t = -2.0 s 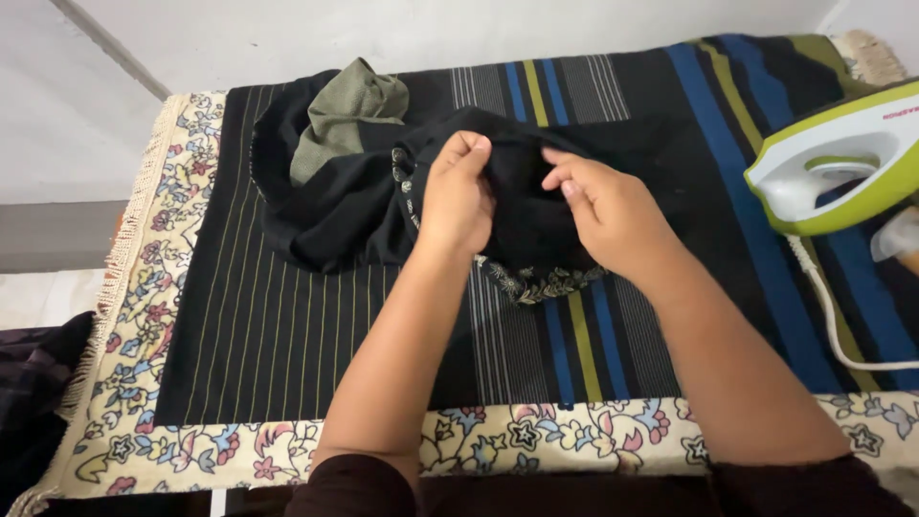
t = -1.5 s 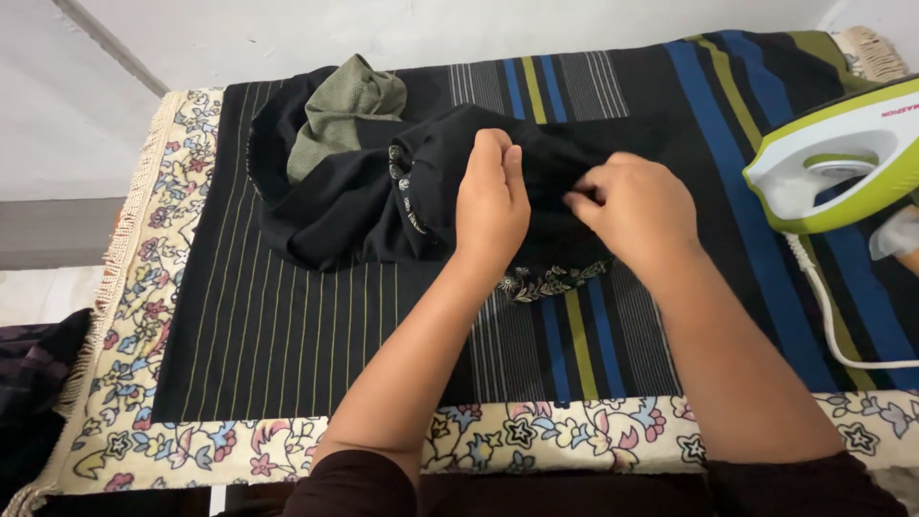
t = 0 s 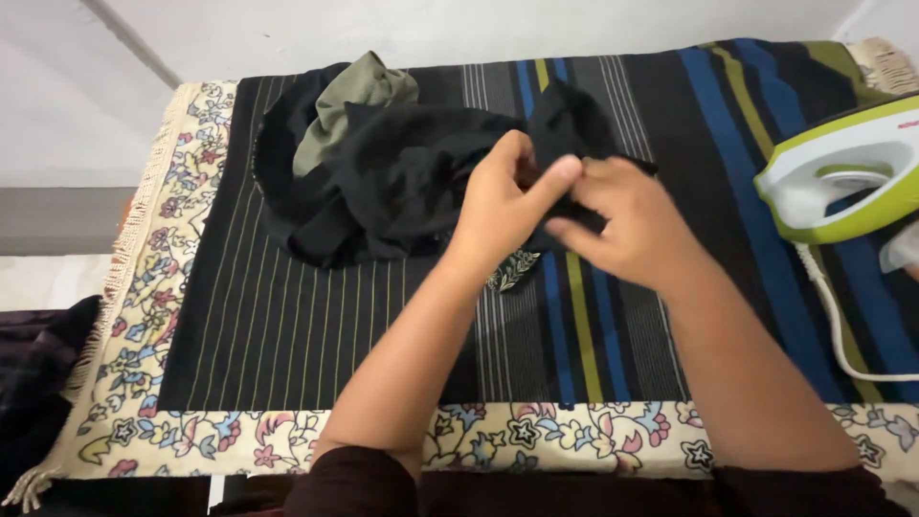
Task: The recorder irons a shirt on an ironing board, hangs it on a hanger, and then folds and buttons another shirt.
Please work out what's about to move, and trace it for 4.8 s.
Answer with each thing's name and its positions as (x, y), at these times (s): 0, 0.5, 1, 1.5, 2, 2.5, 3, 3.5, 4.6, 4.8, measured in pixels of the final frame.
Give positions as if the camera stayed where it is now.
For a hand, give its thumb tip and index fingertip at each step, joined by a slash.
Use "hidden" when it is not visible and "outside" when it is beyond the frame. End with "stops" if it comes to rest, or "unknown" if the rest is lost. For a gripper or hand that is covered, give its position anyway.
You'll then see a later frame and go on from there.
black shirt with pale patterned trim: (424, 175) (417, 177) (410, 173) (409, 173) (401, 174) (415, 171) (411, 170) (422, 167) stops
left hand: (557, 158)/(532, 168) (491, 137)/(517, 145) (568, 200)/(549, 122) (511, 144)/(520, 143) (503, 149)/(520, 151) (507, 169)/(502, 149) (523, 159)/(511, 176) (554, 192)/(570, 152) (553, 169)/(539, 152) (547, 167)/(541, 170)
right hand: (573, 212)/(583, 186) (581, 164)/(581, 155) (602, 218)/(599, 168) (571, 173)/(575, 157) (568, 161)/(592, 143) (641, 139)/(634, 116) (608, 151)/(604, 133) (582, 190)/(595, 173) (584, 173)/(585, 166) (591, 169)/(596, 159)

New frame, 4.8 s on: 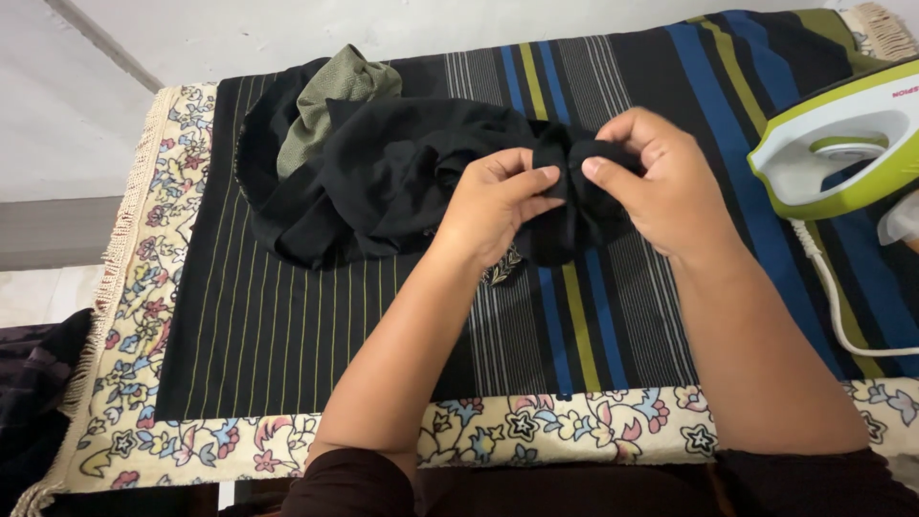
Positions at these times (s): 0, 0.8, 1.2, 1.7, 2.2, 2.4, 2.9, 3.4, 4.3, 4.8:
black shirt with pale patterned trim: (416, 172) (413, 173) (406, 172) (403, 175) (404, 175) (405, 175) (411, 174) (406, 177) (409, 186) (346, 206)
left hand: (545, 165)/(539, 169) (541, 169)/(524, 152) (539, 166)/(525, 147) (544, 177)/(535, 155) (544, 192)/(531, 162) (543, 185)/(525, 163) (547, 182)/(525, 161) (549, 177)/(528, 166) (311, 222)/(266, 207) (61, 196)/(84, 199)
right hand: (589, 166)/(593, 156) (575, 172)/(572, 149) (567, 166)/(568, 160) (560, 174)/(560, 168) (563, 196)/(549, 169) (562, 189)/(560, 174) (565, 188)/(571, 174) (570, 180)/(569, 175) (471, 207)/(459, 163) (486, 95)/(486, 50)

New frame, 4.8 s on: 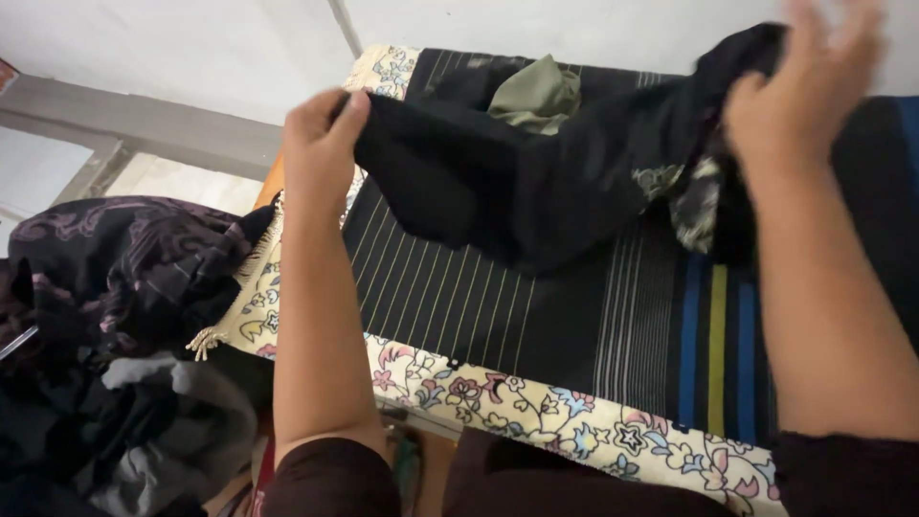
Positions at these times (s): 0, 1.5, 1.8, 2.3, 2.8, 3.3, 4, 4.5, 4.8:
black shirt with pale patterned trim: (560, 172) (574, 193) (616, 176) (623, 187) (594, 188) (606, 200) (646, 180) (619, 165) (609, 176)
left hand: (369, 103)/(376, 111) (398, 114)/(443, 87) (422, 87)/(428, 78) (619, 136)/(619, 119) (607, 98)/(593, 119) (623, 177)/(611, 120) (684, 119)/(696, 117) (713, 159)/(719, 147) (724, 194)/(720, 181)
right hand: (739, 98)/(763, 48) (627, 192)/(617, 170) (837, 115)/(838, 118) (791, 104)/(778, 88) (588, 180)/(583, 161) (698, 138)/(687, 136) (785, 211)/(793, 202) (705, 178)/(697, 165) (683, 203)/(684, 194)

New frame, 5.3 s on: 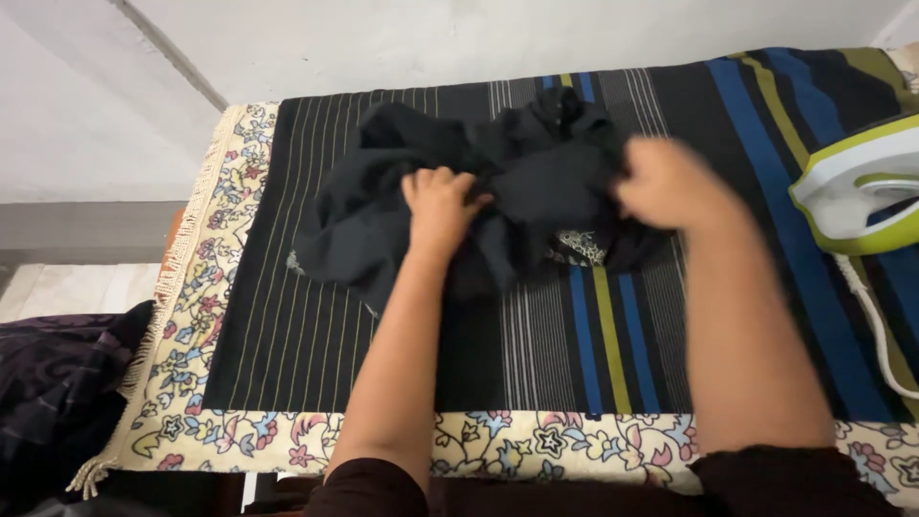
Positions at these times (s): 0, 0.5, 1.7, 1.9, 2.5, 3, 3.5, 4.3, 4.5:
black shirt with pale patterned trim: (488, 201) (484, 214) (469, 223) (465, 216) (443, 212) (436, 216) stops
left hand: (487, 202)/(470, 184) (516, 197)/(505, 152) (501, 177)/(492, 135) (476, 160)/(462, 112) (534, 198)/(512, 128) (511, 194)/(491, 131) (542, 200)/(533, 185) (526, 200)/(513, 193) (524, 200)/(514, 186)
right hand: (618, 157)/(615, 137) (621, 139)/(628, 124) (580, 188)/(584, 175) (610, 159)/(609, 149) (554, 222)/(562, 208) (551, 195)/(560, 175) (554, 194)/(559, 181) (541, 202)/(550, 183) (544, 210)/(556, 195)

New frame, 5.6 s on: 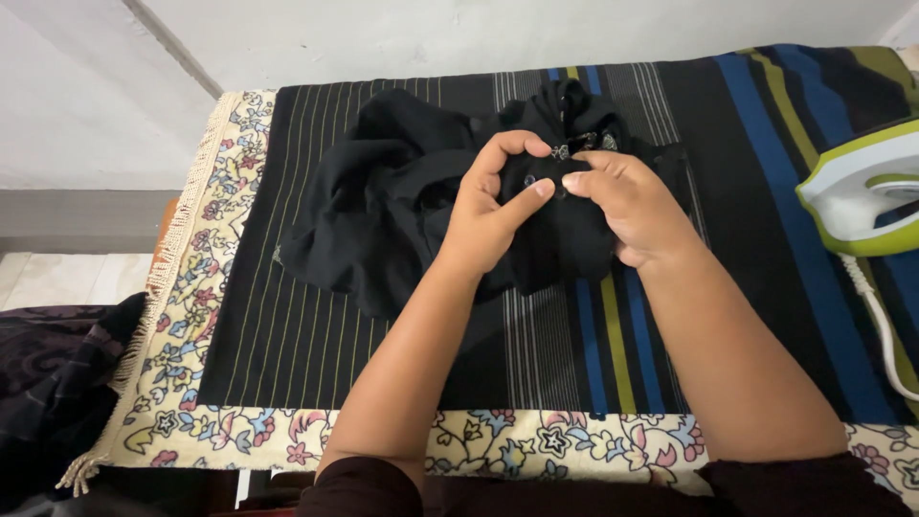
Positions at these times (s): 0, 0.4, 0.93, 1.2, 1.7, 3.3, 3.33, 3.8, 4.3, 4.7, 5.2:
black shirt with pale patterned trim: (452, 201) (486, 241) (457, 207) (440, 239) (359, 73) (487, 281) (485, 283) (460, 249) (422, 130) (458, 167) (485, 200)
left hand: (550, 188)/(540, 150) (494, 236)/(521, 177) (267, 195)/(255, 168) (259, 272)/(275, 260) outside (441, 379)/(445, 364) (436, 378)/(440, 364) (322, 186)/(325, 186) unknown
right hand: (574, 177)/(558, 175) (597, 164)/(611, 136) (669, 204)/(681, 202) (534, 171)/(536, 114) unknown

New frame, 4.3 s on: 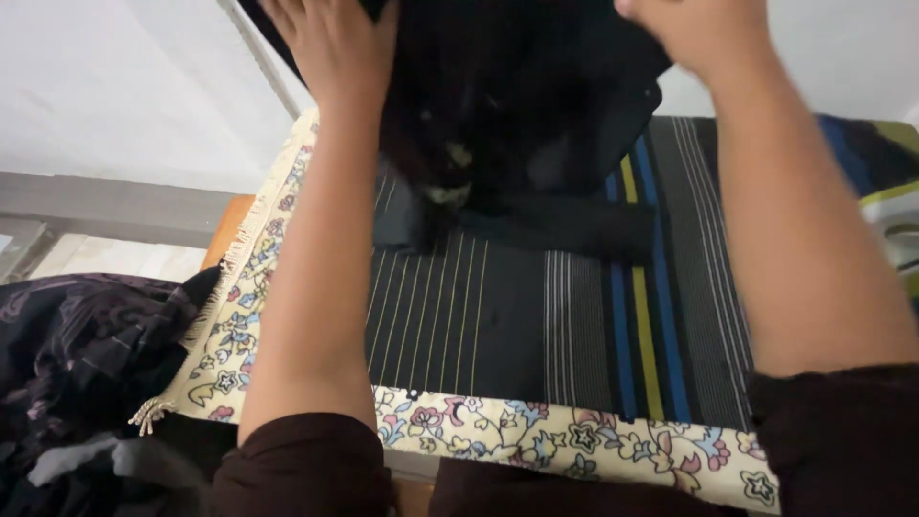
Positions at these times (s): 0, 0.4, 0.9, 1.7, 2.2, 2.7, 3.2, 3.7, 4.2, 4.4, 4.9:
black shirt with pale patterned trim: (503, 115) (536, 149) (551, 190) (579, 155) (557, 183) (540, 205) (564, 255) (578, 262) (588, 275) (594, 258) (605, 260)
right hand: outside/(646, 1) (746, 141)/(750, 125) (706, 73)/(708, 78) (834, 49)/(830, 36) unknown

